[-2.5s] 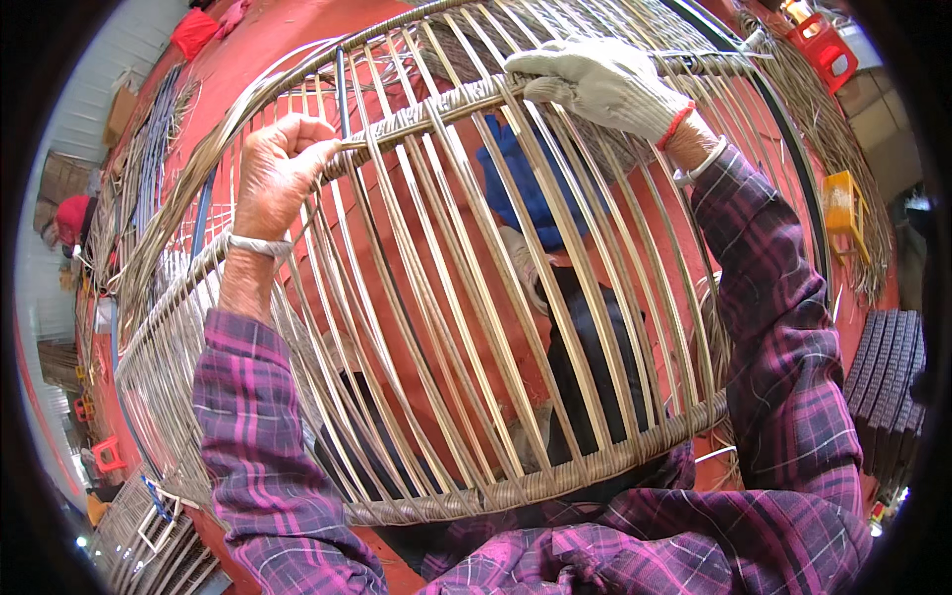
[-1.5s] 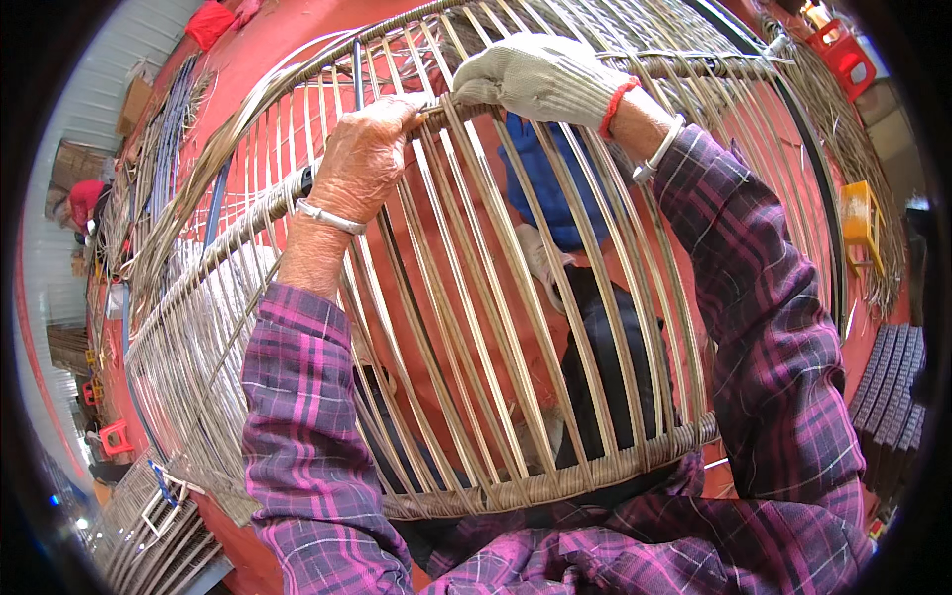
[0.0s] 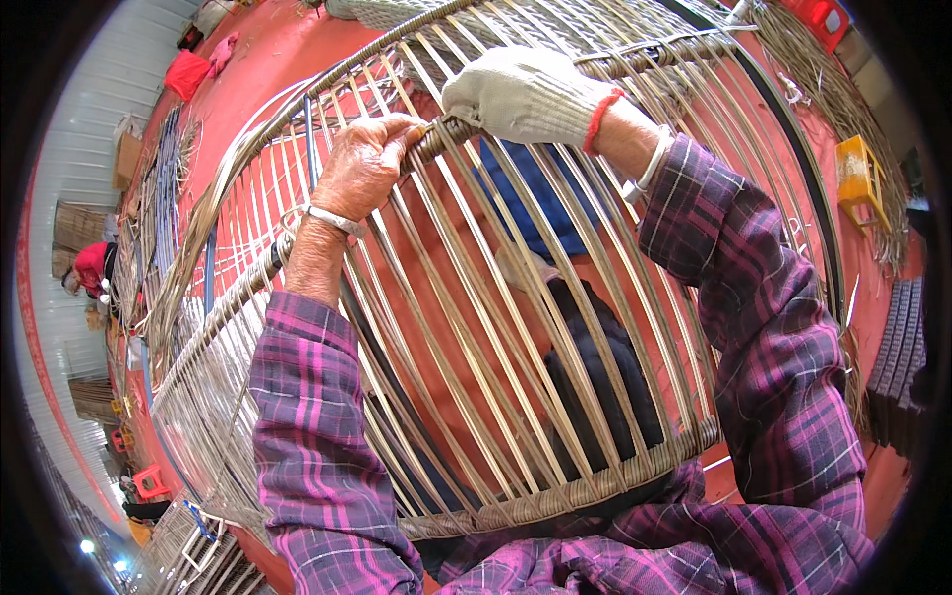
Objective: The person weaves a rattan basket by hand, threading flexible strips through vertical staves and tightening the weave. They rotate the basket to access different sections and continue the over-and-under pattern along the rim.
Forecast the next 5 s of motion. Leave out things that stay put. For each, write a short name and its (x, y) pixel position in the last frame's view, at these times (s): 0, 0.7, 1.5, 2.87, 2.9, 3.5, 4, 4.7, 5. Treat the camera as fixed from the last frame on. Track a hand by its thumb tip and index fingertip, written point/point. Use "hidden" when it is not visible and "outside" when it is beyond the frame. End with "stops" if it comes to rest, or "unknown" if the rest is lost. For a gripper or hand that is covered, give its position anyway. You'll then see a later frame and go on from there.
large rattan basket frame with staves: (439, 275) (438, 262) (471, 246) (517, 220) (520, 214) (542, 201) (553, 197) (555, 210) (517, 223)
thin rattan weaving strip: (431, 122) (463, 103) (501, 89) (598, 54) (604, 50) (648, 46) (644, 49) (667, 35) (640, 44)
left hand: (414, 133)/(422, 129) (418, 126)/(418, 118) (477, 111)/(494, 97) (568, 66)/(561, 63) (568, 65)/(561, 64) (575, 69)/(564, 76) (579, 71)/(575, 53) (608, 53)/(601, 46) (614, 59)/(615, 57)
right hand: (465, 105)/(462, 108) (498, 87)/(488, 81) (529, 91)/(511, 77) (616, 54)/(598, 52) (620, 48)/(595, 41) outside outside (683, 34)/(665, 24) (657, 47)/(654, 42)

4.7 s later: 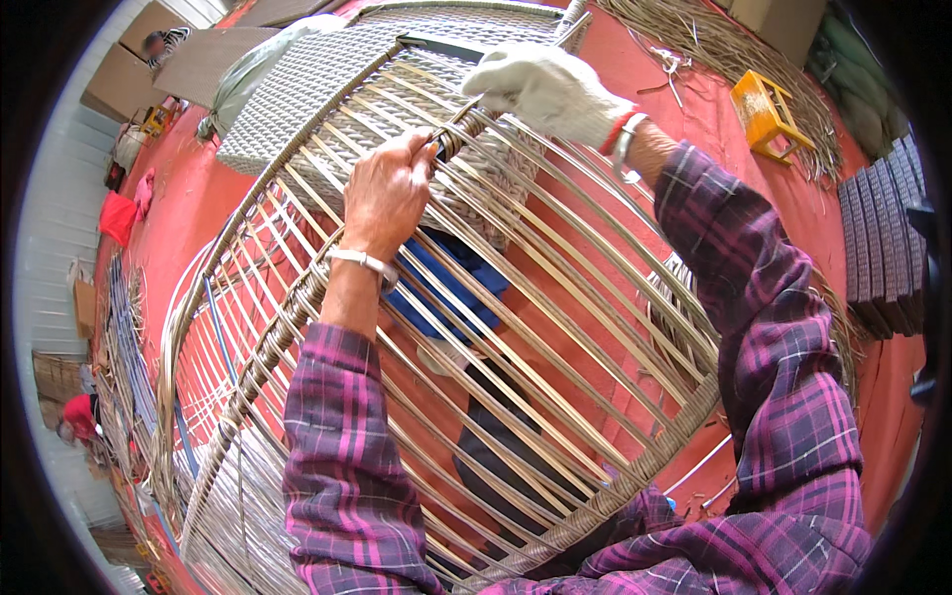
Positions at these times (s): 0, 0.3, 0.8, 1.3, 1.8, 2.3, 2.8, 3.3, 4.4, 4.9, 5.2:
large rattan basket frame with staves: (424, 327) (404, 342) (350, 382) (320, 440) (326, 433) (326, 461) (323, 483) (330, 497) (308, 582) outside outside
thin rattan weaving strip: (454, 119) (442, 134) (426, 147) (320, 240) (320, 240) hidden hidden hidden hidden hidden hidden
left hand: (425, 149)/(422, 140) (437, 149)/(441, 142) (408, 201)/(404, 174) (283, 499)/(260, 478) outside outside outside (444, 586)/(434, 578) (447, 535)/(444, 507) outside outside
right hand: (495, 87)/(475, 85) (479, 112)/(476, 106) (490, 87)/(484, 81) (288, 324)/(269, 308) (284, 304)/(280, 301) (291, 300)/(278, 295) (306, 222)/(285, 220) (346, 131)/(324, 129) outside outside outside

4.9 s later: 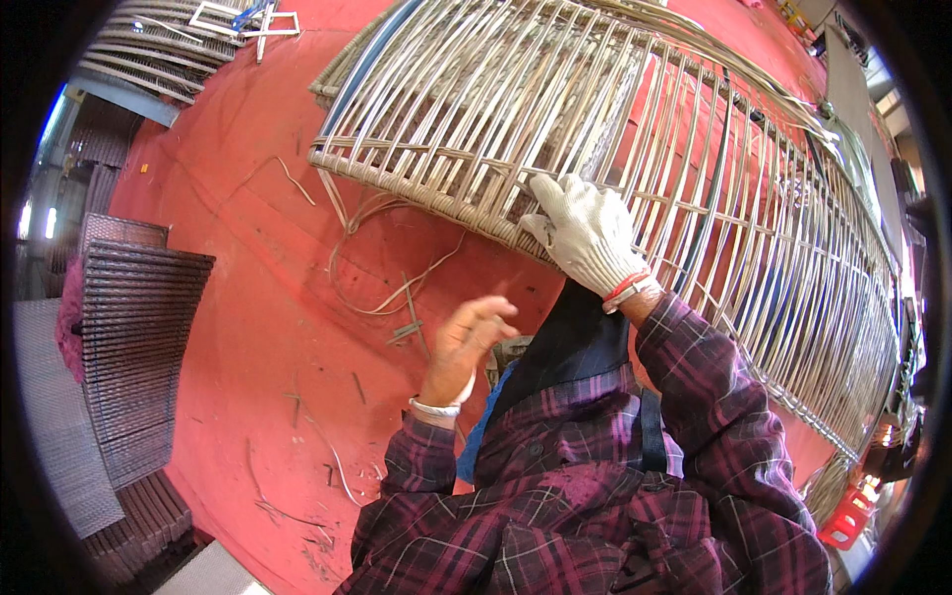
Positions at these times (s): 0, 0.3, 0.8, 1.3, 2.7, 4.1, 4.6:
large rattan basket frame with staves: (640, 156) (644, 164) (606, 154) (589, 150) (574, 145) (575, 153) (569, 151)
thin rattan weaving strip: (461, 156) (461, 156) (461, 156) (423, 174) (422, 165) stops
left hand: (499, 325)/(508, 303) (423, 273)/(427, 253) (312, 200)/(298, 183) (287, 165)/(293, 165) (316, 112)/(325, 107) (309, 122)/(308, 119) (310, 119)/(312, 117)
right hand: (530, 219)/(538, 191) (545, 241)/(538, 222) (560, 249)/(551, 225) (561, 262)/(549, 225) (563, 284)/(548, 225) stops

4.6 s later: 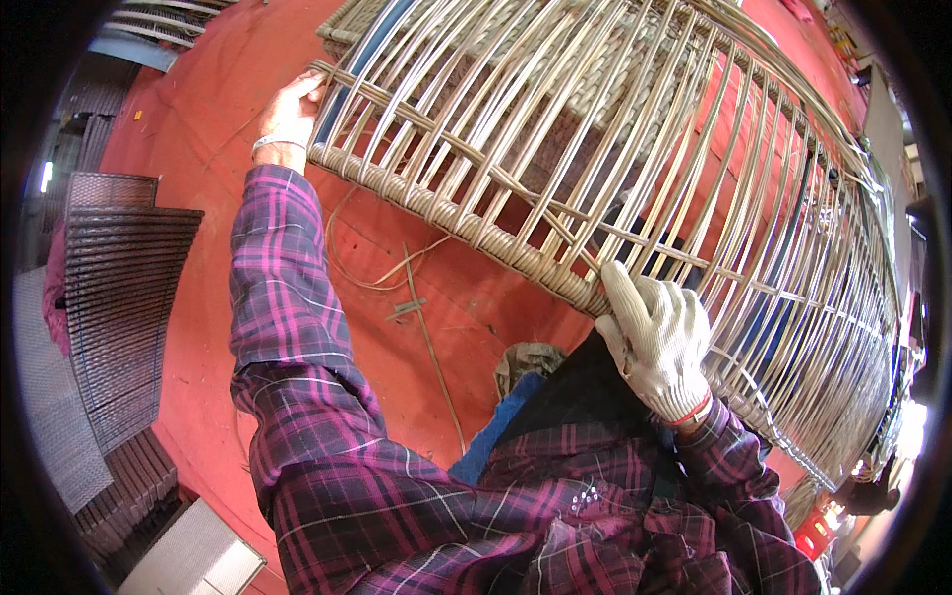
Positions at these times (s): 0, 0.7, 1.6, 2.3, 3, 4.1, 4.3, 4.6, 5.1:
large rattan basket frame with staves: (647, 171) (648, 177) (650, 150) (644, 150) (633, 157) (546, 74) (543, 98) (550, 134) (550, 134)
thin rattan weaving strip: (461, 149) (468, 160) (454, 147) (439, 129) (417, 158) (373, 130) (373, 127) (397, 130) (407, 163)
left hand: (314, 72)/(317, 70) (299, 92)/(298, 83) (320, 65)/(329, 54) (331, 59)/(328, 67) (337, 124)/(342, 136) (324, 97)/(334, 119) (324, 111)/(327, 134) (312, 112)/(314, 134) (319, 96)/(315, 121)
right hand: (611, 324)/(614, 265) (607, 325)/(615, 264) (611, 327)/(616, 267) (614, 324)/(619, 260) (616, 358)/(635, 285) (339, 96)/(355, 88) (344, 5)/(342, 14) (337, 34)/(353, 29) (405, 120)/(395, 109)

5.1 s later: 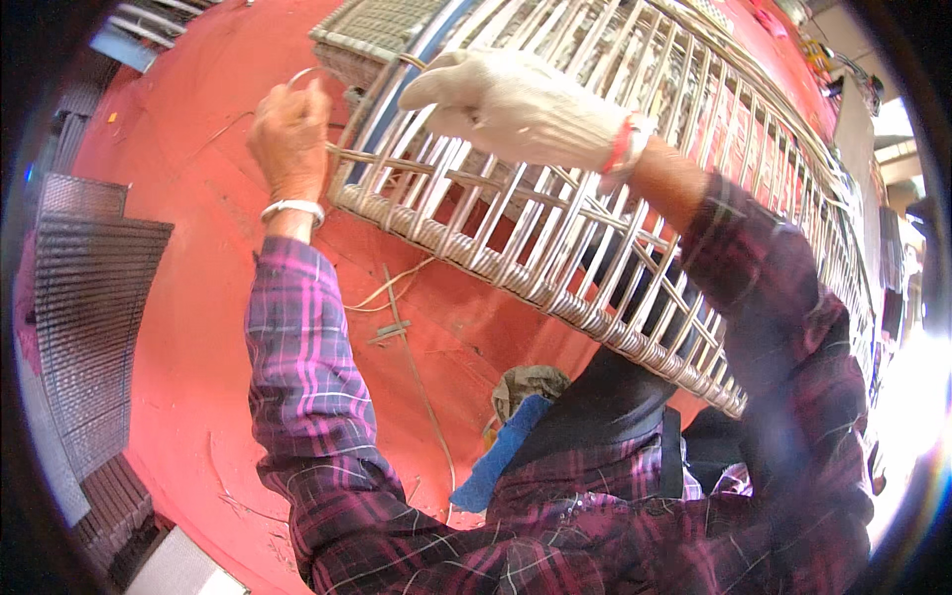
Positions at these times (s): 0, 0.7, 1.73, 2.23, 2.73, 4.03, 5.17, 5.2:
large rattan basket frame with staves: (632, 171) (632, 171) (619, 108) (574, 106) (560, 127) (613, 111) (604, 138) (603, 136)
thin rattan weaving strip: (439, 173) (305, 74) (393, 102) (248, 155) (370, 100) (330, 101) (332, 115) (331, 113)
left hand: (314, 89)/(306, 119) (250, 96)/(255, 97) (356, 82)/(369, 80) (349, 101)/(352, 100) (357, 101)/(365, 112) (353, 111)/(351, 127) (361, 117)/(361, 133) (360, 116)/(362, 132)
right hand: (431, 121)/(416, 107) (316, 111)/(332, 103) (324, 43)/(328, 37) (213, 144)/(225, 125) (246, 10)/(252, 11) (395, 95)/(391, 88) (365, 96)/(367, 88) (365, 91)/(367, 83)

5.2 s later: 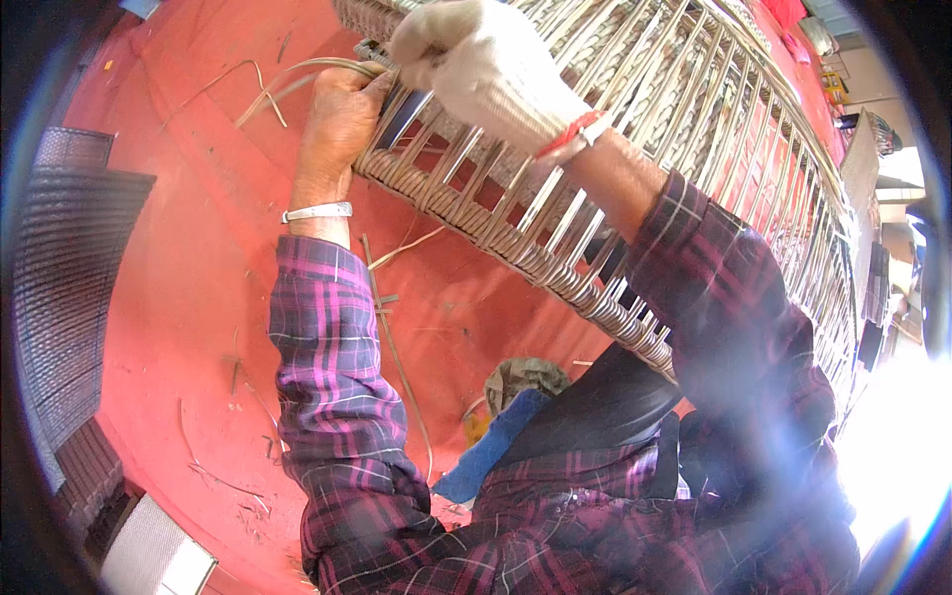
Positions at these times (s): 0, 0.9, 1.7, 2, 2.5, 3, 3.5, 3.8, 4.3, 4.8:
large rattan basket frame with staves: (647, 141) (718, 267) (769, 323) (764, 307) (767, 285) (763, 297) (773, 301) (772, 302) (790, 320) (790, 333)
thin rattan weaving strip: (364, 67) (572, 190) (783, 431) (783, 431) (777, 401) (778, 409) (790, 437) (786, 432) (787, 445) (796, 463)
left hand: (387, 76)/(386, 95) (303, 85)/(309, 93) (489, 236)/(466, 213) (706, 379)/(740, 375) (714, 364)/(734, 362) (713, 363)/(728, 366) (726, 388)/(751, 385) (733, 382)/(749, 384) (729, 384)/(745, 385) (746, 409)/(757, 406)
right hand: (402, 49)/(406, 41) (584, 303)/(614, 254) (728, 414)/(761, 403) (720, 404)/(753, 390) (727, 379)/(740, 370) (735, 389)/(737, 385) (743, 404)/(759, 397) (749, 395)/(755, 391) (753, 416)/(766, 410) (760, 422)/(766, 416)

